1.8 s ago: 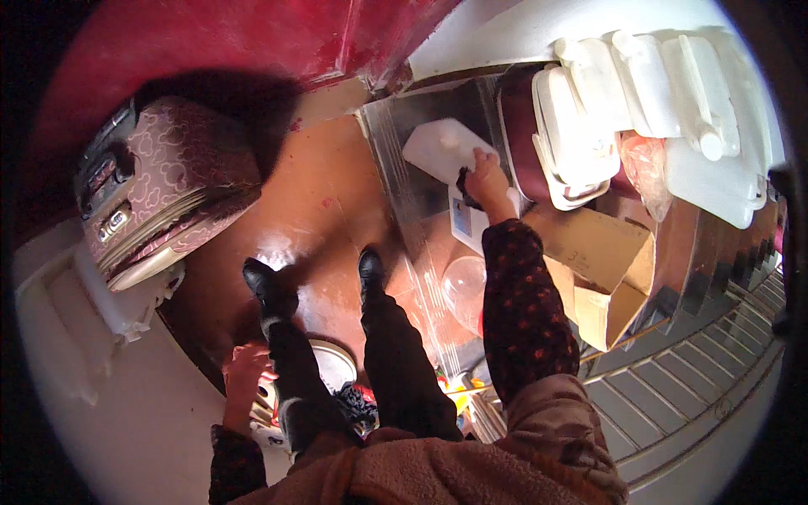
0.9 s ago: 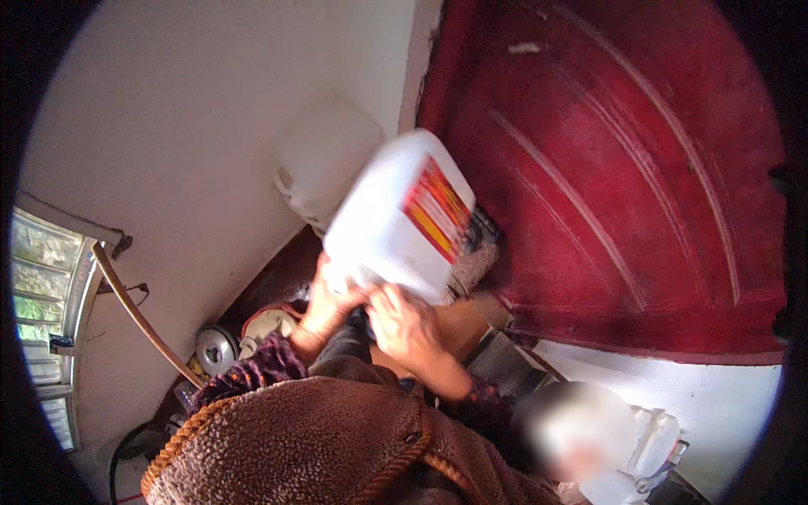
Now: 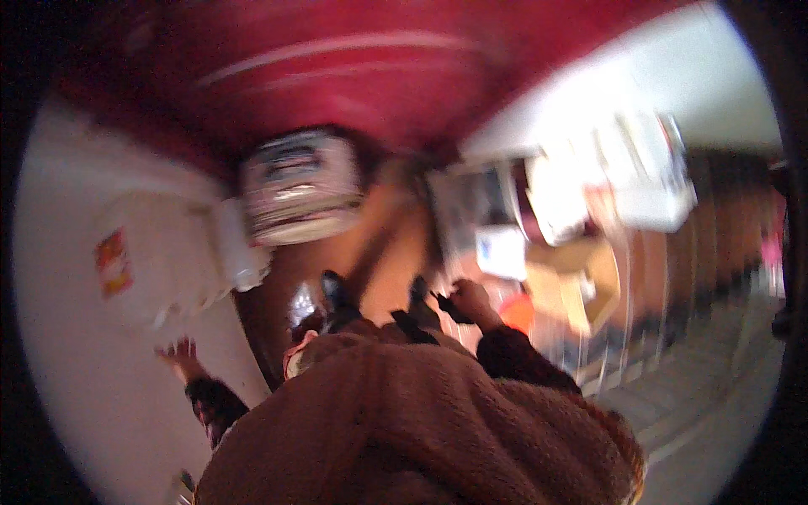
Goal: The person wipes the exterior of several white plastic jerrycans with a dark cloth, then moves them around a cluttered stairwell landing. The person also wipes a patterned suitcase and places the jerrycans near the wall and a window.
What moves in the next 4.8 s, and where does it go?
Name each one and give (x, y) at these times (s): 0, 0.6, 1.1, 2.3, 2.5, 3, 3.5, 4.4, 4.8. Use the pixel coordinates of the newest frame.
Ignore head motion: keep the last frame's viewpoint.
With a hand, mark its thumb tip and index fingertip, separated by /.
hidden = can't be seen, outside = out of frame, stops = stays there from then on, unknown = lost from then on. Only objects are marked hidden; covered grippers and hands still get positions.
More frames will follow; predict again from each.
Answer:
plain white plastic jerrycan: (501, 251) (510, 247) (462, 244) (121, 211) (125, 211) (126, 219) (117, 249) stops
black and silver headlamp: (672, 131) (672, 131) (672, 131) (672, 131) (672, 131) (672, 131) (672, 131) (693, 154) (690, 271)
dark cloth: (451, 307) (500, 277) (455, 284) (422, 244) (412, 246) (417, 253) (406, 244) (454, 210) (485, 210)
left hand: (163, 345)/(170, 342) (330, 316)/(328, 315) (416, 297)/(400, 285) (113, 289)/(117, 281) (109, 287)/(114, 283) (109, 296)/(112, 292) (253, 267)/(222, 216) (458, 193)/(445, 167) (498, 186)/(490, 172)
right hand: (452, 292)/(454, 284) (507, 269)/(518, 259) (462, 278)/(463, 274) (424, 224)/(423, 208) (417, 226)/(414, 211) (418, 232)/(416, 218) (402, 234)/(398, 217) (674, 149)/(684, 152) (678, 275)/(666, 245)

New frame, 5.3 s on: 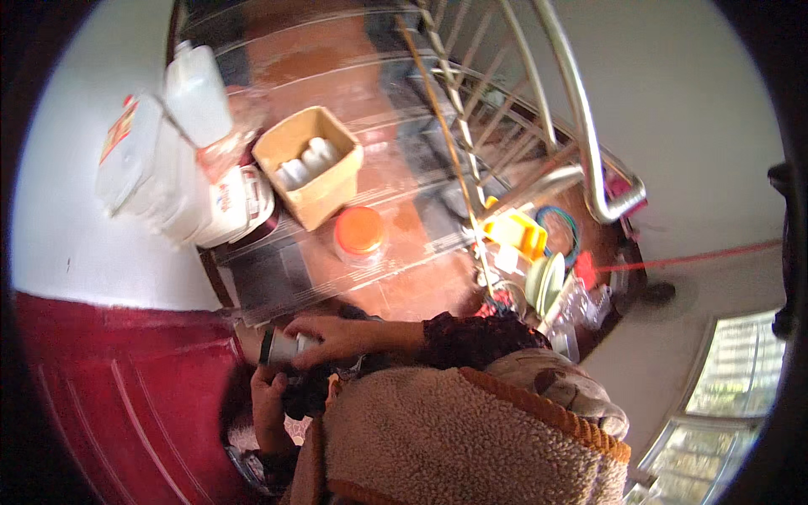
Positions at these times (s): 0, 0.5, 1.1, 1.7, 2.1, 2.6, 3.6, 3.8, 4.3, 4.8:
black and silver headlamp: (288, 348) (404, 291) (498, 252) (504, 223) (579, 283) outside outside outside (610, 499) (620, 497)
dark cloth: (304, 394) (376, 337) (483, 276) (472, 244) (529, 263) (559, 294) (566, 300) (555, 297) (546, 298) (546, 288)
left hand: (289, 372)/(283, 352) (377, 310)/(370, 299) (497, 249)/(490, 251) (496, 211)/(496, 227) (555, 245)/(543, 251) (580, 282)/(572, 289) (581, 292)/(577, 295) (574, 291)/(568, 290) (565, 290)/(561, 288) (564, 277)/(559, 277)
right hand: (300, 359)/(290, 338) (430, 324)/(421, 286) (501, 284)/(506, 245) (513, 266)/(530, 250) (570, 301)/(598, 295) outside outside outside (614, 500)/(628, 500) outside

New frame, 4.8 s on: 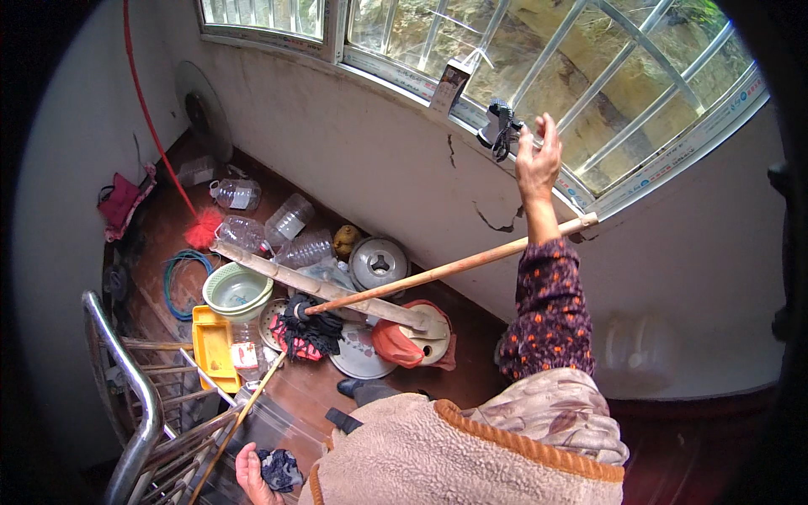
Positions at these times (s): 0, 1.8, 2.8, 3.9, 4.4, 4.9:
dark cloth: (279, 468) outside outside outside outside outside
right hand: (521, 132)/(541, 117) outside outside unknown

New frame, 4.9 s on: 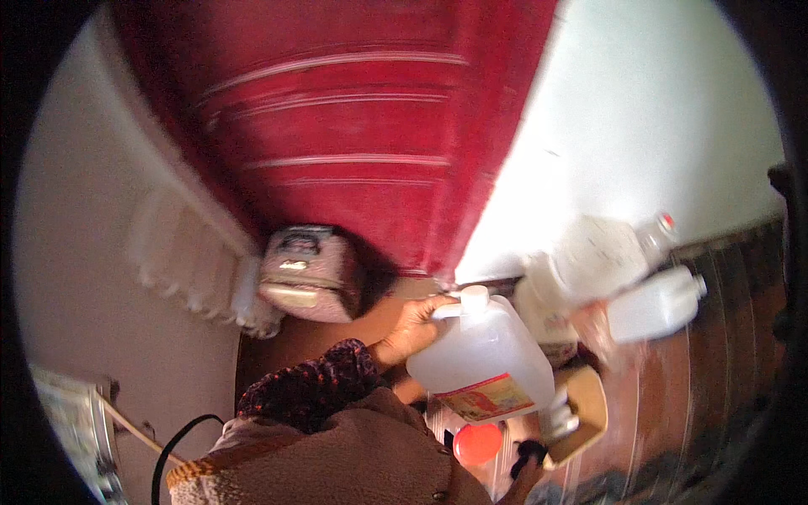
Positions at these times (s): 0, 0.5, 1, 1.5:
white jerrycan with red and yellow label: (480, 359) (300, 288) (276, 290) (263, 296)
dark cloth: (529, 454) (484, 416) (454, 402) (425, 385)
left hand: (445, 324)/(452, 315) (268, 320)/(269, 320) (247, 317)/(256, 314) (248, 331)/(258, 333)
right hand: (532, 446)/(531, 442) (486, 416)/(480, 414) (458, 404)/(459, 406) (423, 378)/(430, 378)

